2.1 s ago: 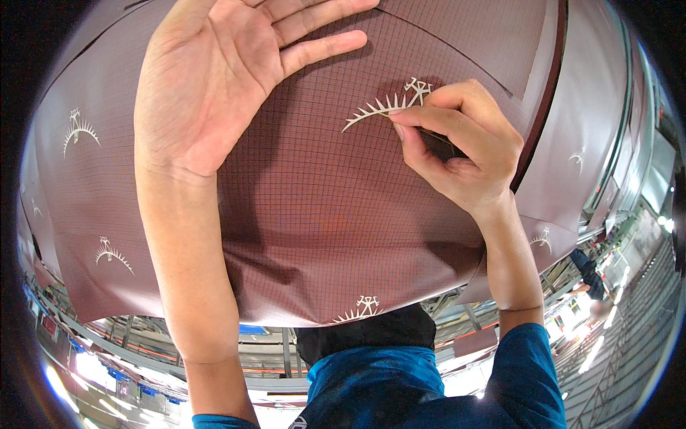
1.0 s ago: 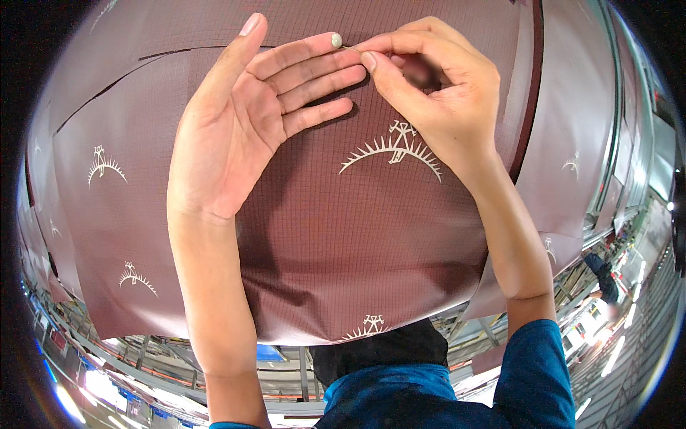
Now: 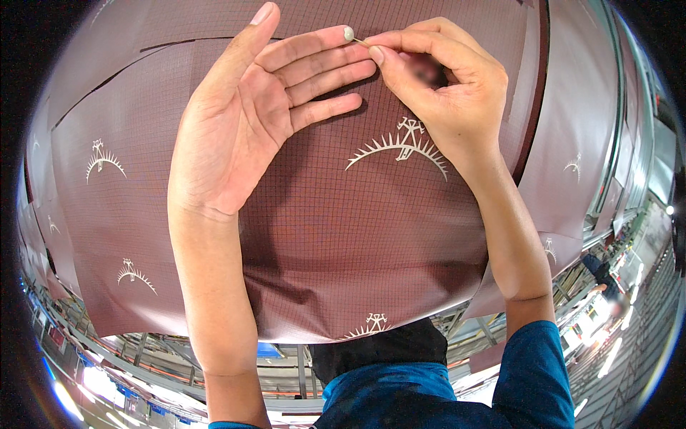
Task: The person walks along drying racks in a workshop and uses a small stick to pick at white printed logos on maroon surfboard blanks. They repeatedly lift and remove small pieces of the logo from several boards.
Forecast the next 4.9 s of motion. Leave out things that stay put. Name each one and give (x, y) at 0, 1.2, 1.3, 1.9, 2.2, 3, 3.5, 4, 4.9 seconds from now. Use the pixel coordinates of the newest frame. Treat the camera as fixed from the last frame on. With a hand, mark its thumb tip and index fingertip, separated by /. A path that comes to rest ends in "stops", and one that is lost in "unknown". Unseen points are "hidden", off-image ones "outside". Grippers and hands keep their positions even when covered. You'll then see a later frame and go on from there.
thin wooden stick: (373, 47) (407, 160) (408, 159) (409, 162) (409, 162) (410, 164) (452, 142) (430, 165) (393, 203)
right hand: (383, 57)/(375, 41) (405, 162)/(400, 150) (404, 163)/(400, 149) (402, 164)/(398, 152) (402, 165)/(398, 151) (404, 165)/(399, 150) (437, 152)/(444, 122) (405, 189)/(383, 156) (410, 198)/(379, 162)

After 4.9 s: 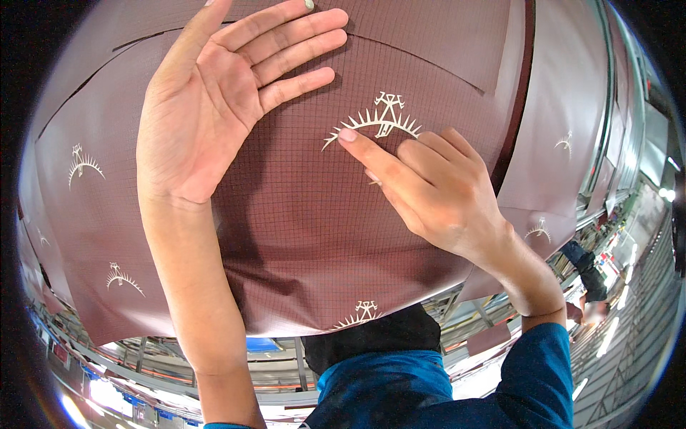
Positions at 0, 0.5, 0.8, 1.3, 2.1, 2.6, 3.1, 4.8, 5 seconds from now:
thin wooden stick: (377, 182) (379, 176) (386, 171) (415, 132) (463, 67) (350, 37) (347, 40) (391, 151) (391, 151)
right hand: (395, 177)/(360, 139) (399, 178)/(363, 138) (400, 164)/(366, 127) (474, 240)/(475, 228) (460, 76)/(443, 73) (363, 47)/(359, 34) (361, 52)/(355, 36) (386, 154)/(385, 142) (387, 153)/(384, 142)

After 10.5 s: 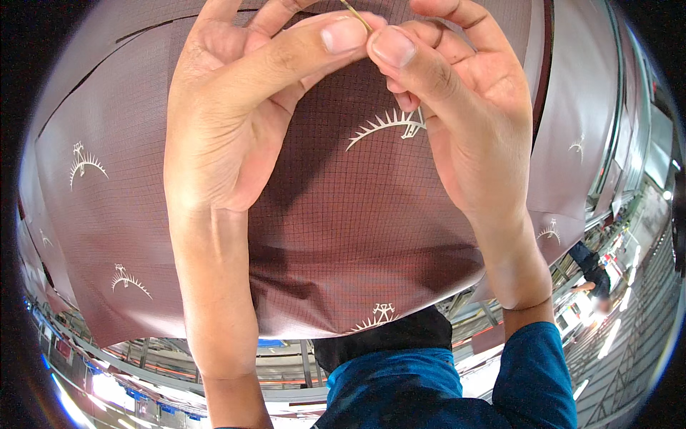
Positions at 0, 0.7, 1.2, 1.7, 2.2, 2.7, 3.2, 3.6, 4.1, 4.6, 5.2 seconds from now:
thin wooden stick: (367, 27) (341, 48) (325, 55) (263, 55) (273, 101) (255, 141) (257, 124) (282, 98) (373, 131) (245, 320) (268, 390)
left hand: (361, 14)/outside (339, 2)/outside (326, 18)/outside (226, 36)/outside (260, 80)/outside (247, 155)/(221, 9) (260, 146)/(246, 1) (284, 79)/outside (352, 129)/(247, 0) (216, 317)/(160, 159) (257, 392)/(205, 339)
right hand: (395, 24)/outside (401, 181)/(396, 128) (397, 185)/(393, 128) (478, 124)/(501, 112) (431, 189)/(434, 142) (468, 105)/(484, 66) (471, 104)/(482, 71) (472, 87)/(483, 52) (389, 155)/(399, 154) (287, 322)/(300, 311) (293, 390)/(291, 385)

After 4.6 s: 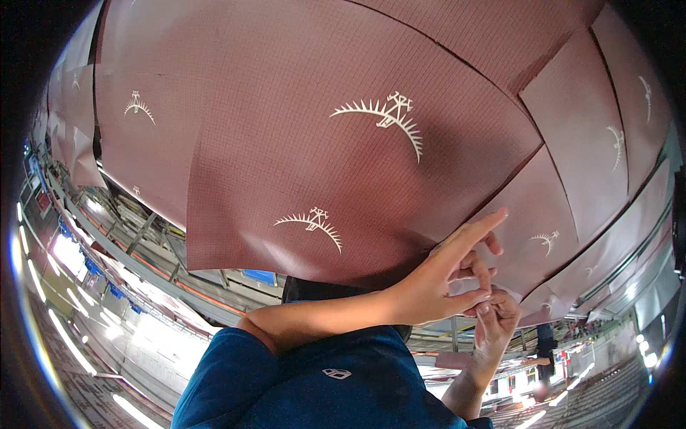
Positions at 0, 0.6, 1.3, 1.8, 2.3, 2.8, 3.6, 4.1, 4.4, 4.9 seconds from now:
thin wooden stick: (485, 300) (388, 340) (335, 334) (196, 277) (159, 258) (160, 254) (122, 236) (101, 196) (100, 185) (104, 171)
left hand: (485, 298)/(499, 210) (384, 341)/(398, 300) (329, 334)/(331, 307) (198, 283)/(176, 243) (158, 254)/(140, 215) (159, 249)/(143, 210) (122, 235)/(103, 197) (98, 196)/(86, 155) (95, 185)/(87, 141) (97, 176)/(90, 131)
right hand: (483, 304)/(480, 299) (389, 343)/(388, 339) (335, 334)/(341, 331) (201, 291)/(204, 283) (163, 265)/(164, 260) (162, 263)/(167, 260) (121, 245)/(126, 244) (100, 208)/(103, 208) (101, 199)/(103, 197) (101, 190)/(106, 190)

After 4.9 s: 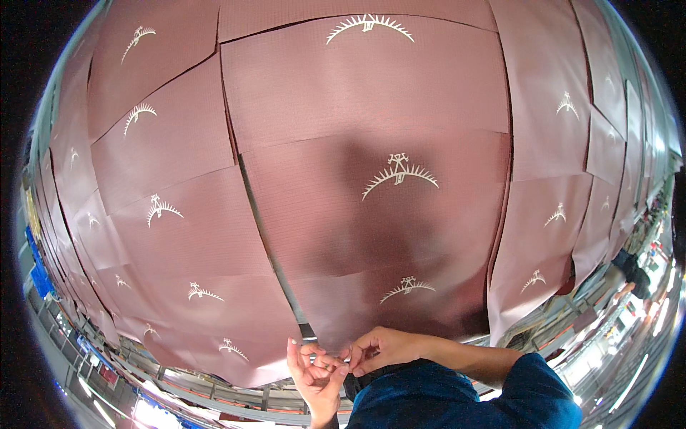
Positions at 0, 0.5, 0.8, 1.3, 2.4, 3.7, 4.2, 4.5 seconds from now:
thin wooden stick: (346, 360) (343, 364) hidden hidden hidden (202, 318) (204, 323) (205, 324)
left hand: (346, 369)/(284, 338) (333, 375)/(275, 352) (272, 404)/(242, 372) (210, 400)/(207, 387) (192, 391)/(204, 375) (180, 336)/(198, 315) stops
right hand: (355, 376)/(355, 373) (350, 364)/(350, 359) (333, 257)/(338, 248) (309, 277)/(314, 268) (264, 258)/(271, 246) (210, 320)/(201, 317) (213, 325)/(202, 322) (213, 325)/(201, 324)

